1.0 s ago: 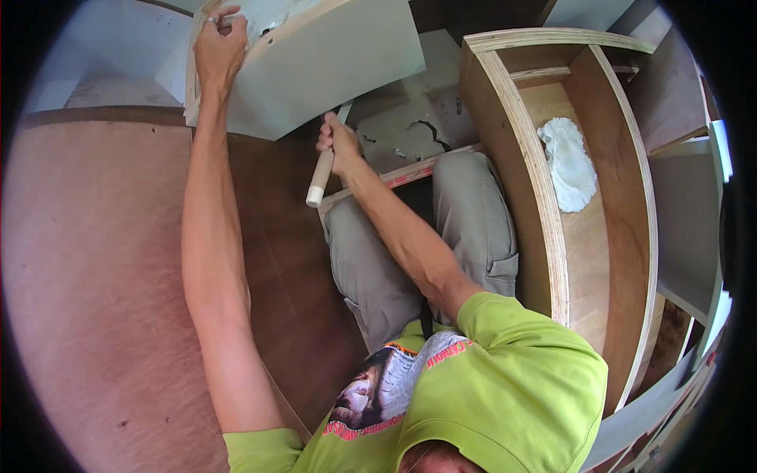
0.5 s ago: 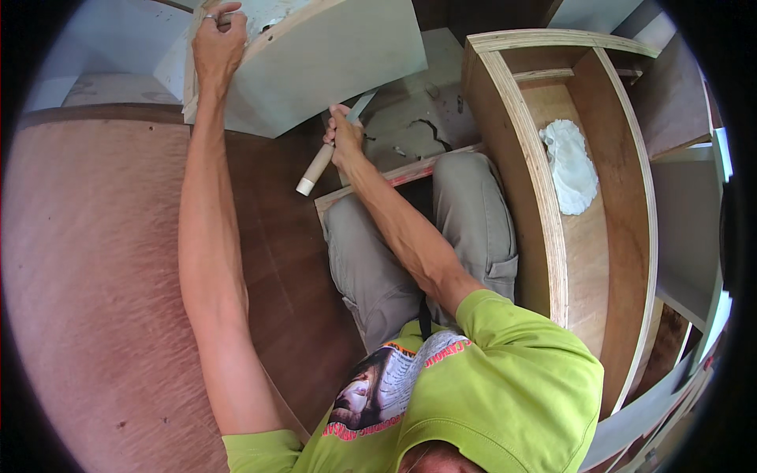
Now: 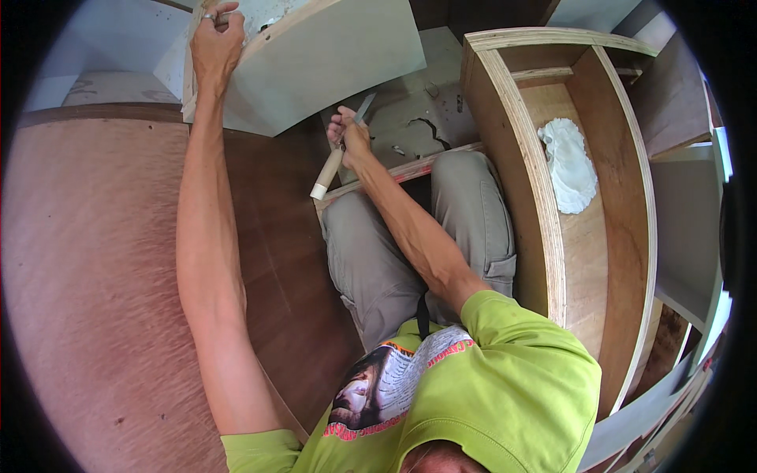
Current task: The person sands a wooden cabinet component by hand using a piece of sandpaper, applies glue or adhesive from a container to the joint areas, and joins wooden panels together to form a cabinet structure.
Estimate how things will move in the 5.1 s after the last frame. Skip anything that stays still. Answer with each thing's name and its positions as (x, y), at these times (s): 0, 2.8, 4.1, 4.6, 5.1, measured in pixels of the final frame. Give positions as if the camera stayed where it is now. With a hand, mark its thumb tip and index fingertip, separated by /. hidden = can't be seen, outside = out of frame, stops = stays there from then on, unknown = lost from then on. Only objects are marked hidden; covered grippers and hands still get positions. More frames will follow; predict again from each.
metal file with wooden handle: (343, 144) (574, 266) (555, 282) stops
right hand: (343, 113)/(340, 107) (578, 263)/(583, 244) (536, 301)/(555, 279) (531, 298)/(551, 281) (527, 299)/(550, 279)

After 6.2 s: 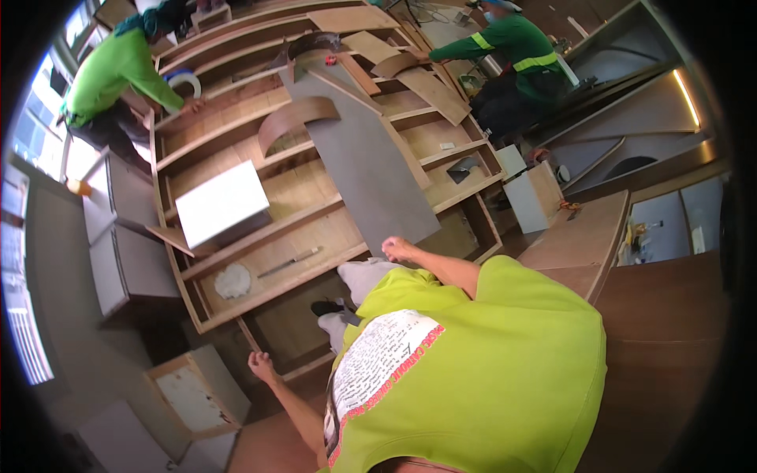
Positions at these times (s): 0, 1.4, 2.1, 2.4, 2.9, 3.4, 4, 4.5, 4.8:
dark gray folded sandpaper sheet: (461, 169) (461, 169) (461, 169) (461, 169) (470, 175) (441, 189) (389, 226) (399, 239) (330, 266)
left hand: (258, 352)/(252, 351) (328, 238)/(323, 236) (381, 274)/(376, 277) (403, 241)/(394, 248) (422, 267)/(417, 272) (419, 214)/(403, 215) (374, 243)/(373, 240) (374, 247)/(372, 245) (303, 278)/(307, 275)
right hand: (381, 248)/(381, 246) (457, 264)/(454, 265) (472, 209)/(468, 212) (462, 183)/(465, 184) (470, 181)/(469, 184) (456, 197)/(458, 200) (396, 185)/(380, 188) (385, 224)/(374, 229) (313, 249)/(311, 253)

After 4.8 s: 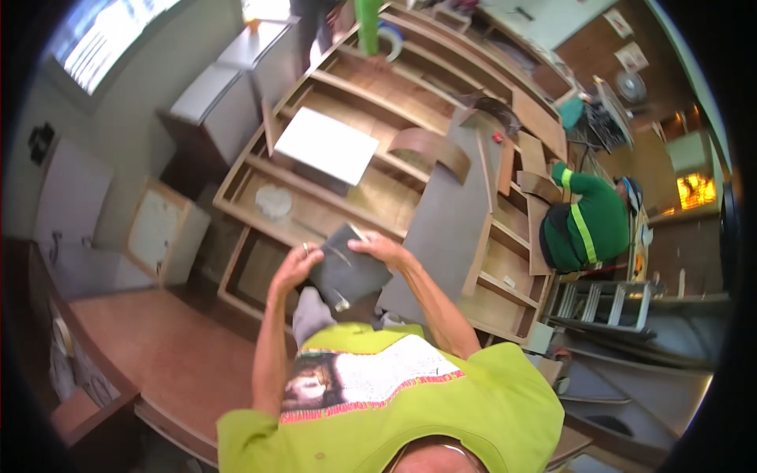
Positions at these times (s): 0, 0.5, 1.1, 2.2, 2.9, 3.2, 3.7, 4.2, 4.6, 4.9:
dark gray folded sandpaper sheet: (348, 268) (272, 258) (229, 249) (208, 246) (202, 257) (203, 260) (198, 269) (202, 260) (197, 267) (197, 264)
left hand: (323, 254)/(326, 256) (258, 259)/(263, 265) (199, 250)/(204, 251) (167, 232)/(165, 232) stops
right hand: (351, 246)/(346, 246) (297, 216)/(279, 232) (234, 248)/(235, 254) (212, 241)/(212, 245) (204, 254)/(208, 257) (202, 259)/(205, 265) stops

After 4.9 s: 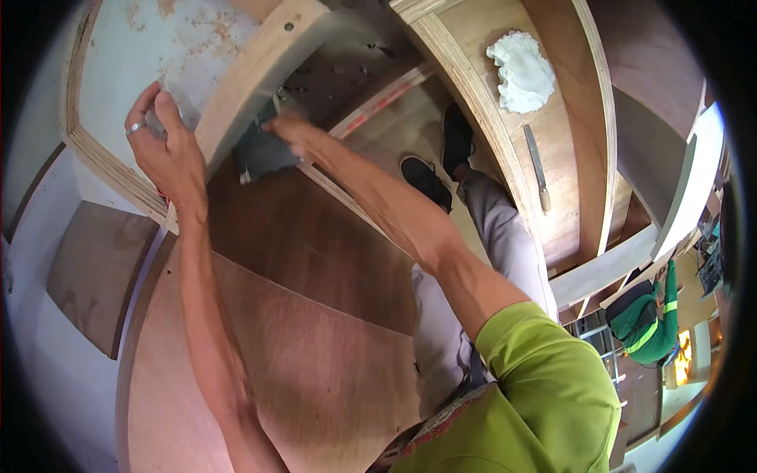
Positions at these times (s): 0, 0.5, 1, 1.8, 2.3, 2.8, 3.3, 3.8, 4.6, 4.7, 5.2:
dark gray folded sandpaper sheet: (265, 144) (310, 105) (291, 115) (294, 106) (308, 104) (267, 143) (270, 149) (289, 131) (284, 129) (296, 139) (535, 139)
right hand: (270, 118)/(275, 116) (303, 92)/(297, 90) (299, 86)/(296, 86) (302, 85)/(305, 84) (302, 87)/(299, 83) (271, 121)/(274, 117) (266, 136)/(262, 131) (285, 114)/(285, 110) (292, 104)/(299, 101) (301, 130)/(302, 122) (591, 148)/(614, 121)

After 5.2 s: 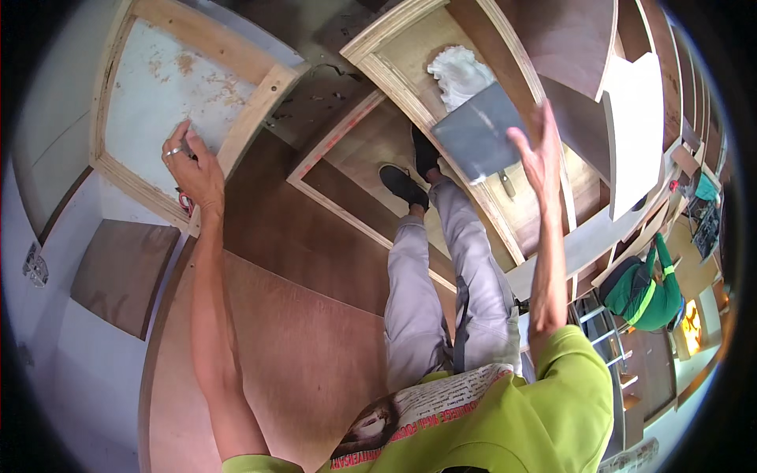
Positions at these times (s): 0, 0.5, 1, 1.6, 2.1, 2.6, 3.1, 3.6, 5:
dark gray folded sandpaper sheet: (479, 134) (496, 113) stops
left hand: (191, 135)/(186, 124) (191, 135)/(186, 127) (188, 137)/(185, 129) (187, 138)/(185, 130) (186, 140)/(184, 131) (185, 136)/(177, 131) (183, 129)/(170, 129) (173, 130)/(161, 129) (244, 158)/(239, 136)
right hand: (515, 130)/(536, 104) (315, 67)/(300, 66) (308, 79)/(302, 75) (306, 77)/(307, 77) (303, 86)/(299, 82) (301, 77)/(300, 77) (292, 88)/(286, 80) (257, 135)/(247, 128) (505, 109)/(523, 92)

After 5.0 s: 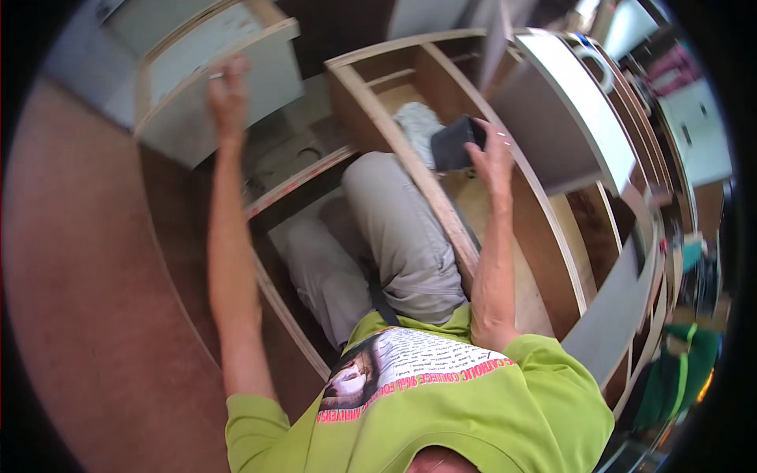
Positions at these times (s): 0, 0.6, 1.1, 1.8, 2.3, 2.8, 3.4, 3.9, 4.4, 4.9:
dark gray folded sandpaper sheet: (457, 144) (454, 123) (351, 102) (244, 204) (297, 214) (281, 198) (270, 179) (301, 156) (296, 126) (279, 134)
left hand: (235, 61)/(242, 58) (327, 122)/(322, 112) (295, 121)/(283, 96) (238, 199)/(260, 173) (247, 208)/(258, 191) (261, 183)/(253, 177) (241, 185)/(239, 181) (218, 128)/(199, 129) (174, 45)/(169, 47) (175, 46)/(173, 49)
right hand: (468, 145)/(480, 120) (485, 124)/(483, 109) (415, 91)/(418, 60) (276, 163)/(273, 133) (295, 182)/(299, 175) (307, 146)/(314, 153) (286, 197)/(280, 188) (316, 149)/(299, 145) (312, 114)/(296, 110) (297, 114)/(282, 113)

